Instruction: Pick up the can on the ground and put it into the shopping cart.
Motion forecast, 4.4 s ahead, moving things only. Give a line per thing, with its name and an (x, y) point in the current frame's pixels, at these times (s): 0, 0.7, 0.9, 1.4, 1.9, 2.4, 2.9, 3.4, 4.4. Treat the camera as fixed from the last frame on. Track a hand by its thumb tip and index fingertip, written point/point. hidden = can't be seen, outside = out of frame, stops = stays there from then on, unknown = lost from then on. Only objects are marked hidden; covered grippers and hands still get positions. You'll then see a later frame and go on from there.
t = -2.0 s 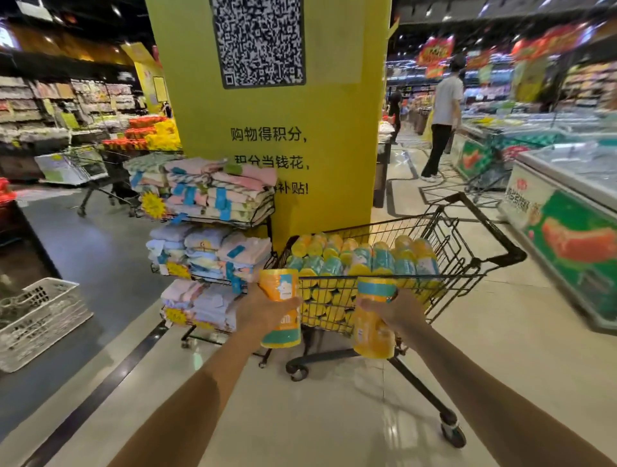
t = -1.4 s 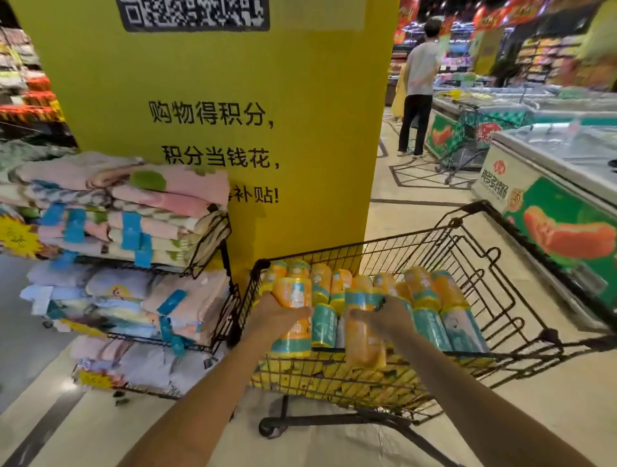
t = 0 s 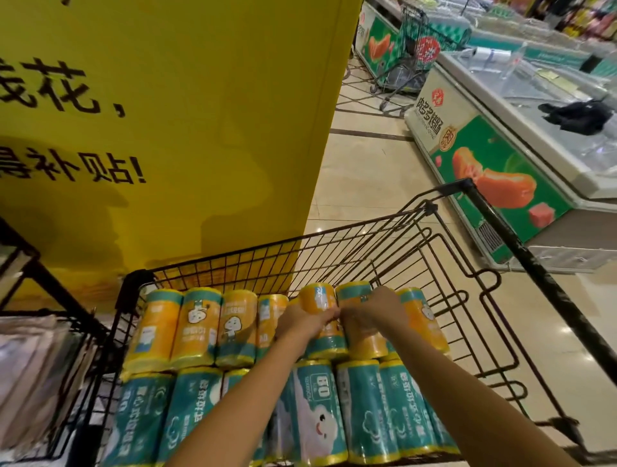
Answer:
left hand: (340, 305)/(315, 312) (332, 304)/(309, 306) (329, 308)/(311, 294) (456, 431)/(467, 358) unknown
right hand: (337, 305)/(362, 304) (339, 304)/(364, 305) (352, 309)/(371, 299) outside/(587, 441) unknown

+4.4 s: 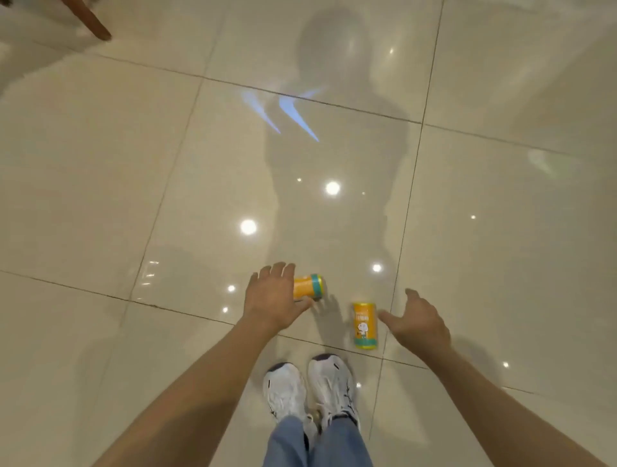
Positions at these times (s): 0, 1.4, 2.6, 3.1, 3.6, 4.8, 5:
orange and teal can-shaped roll: (364, 324) (409, 331) hidden hidden hidden hidden hidden
left hand: (316, 293)/(293, 257) (343, 279)/(307, 261) unknown
right hand: (380, 307)/(408, 292) (396, 312)/(432, 312) unknown

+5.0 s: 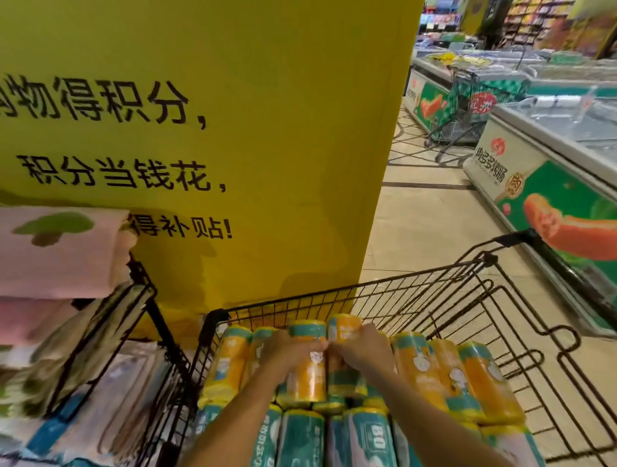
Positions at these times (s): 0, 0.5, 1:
left hand: (333, 338)/(302, 341) (320, 333)/(296, 352) (302, 359)/(291, 321)
right hand: (326, 338)/(356, 333) (327, 339)/(357, 336) (330, 355)/(353, 340)

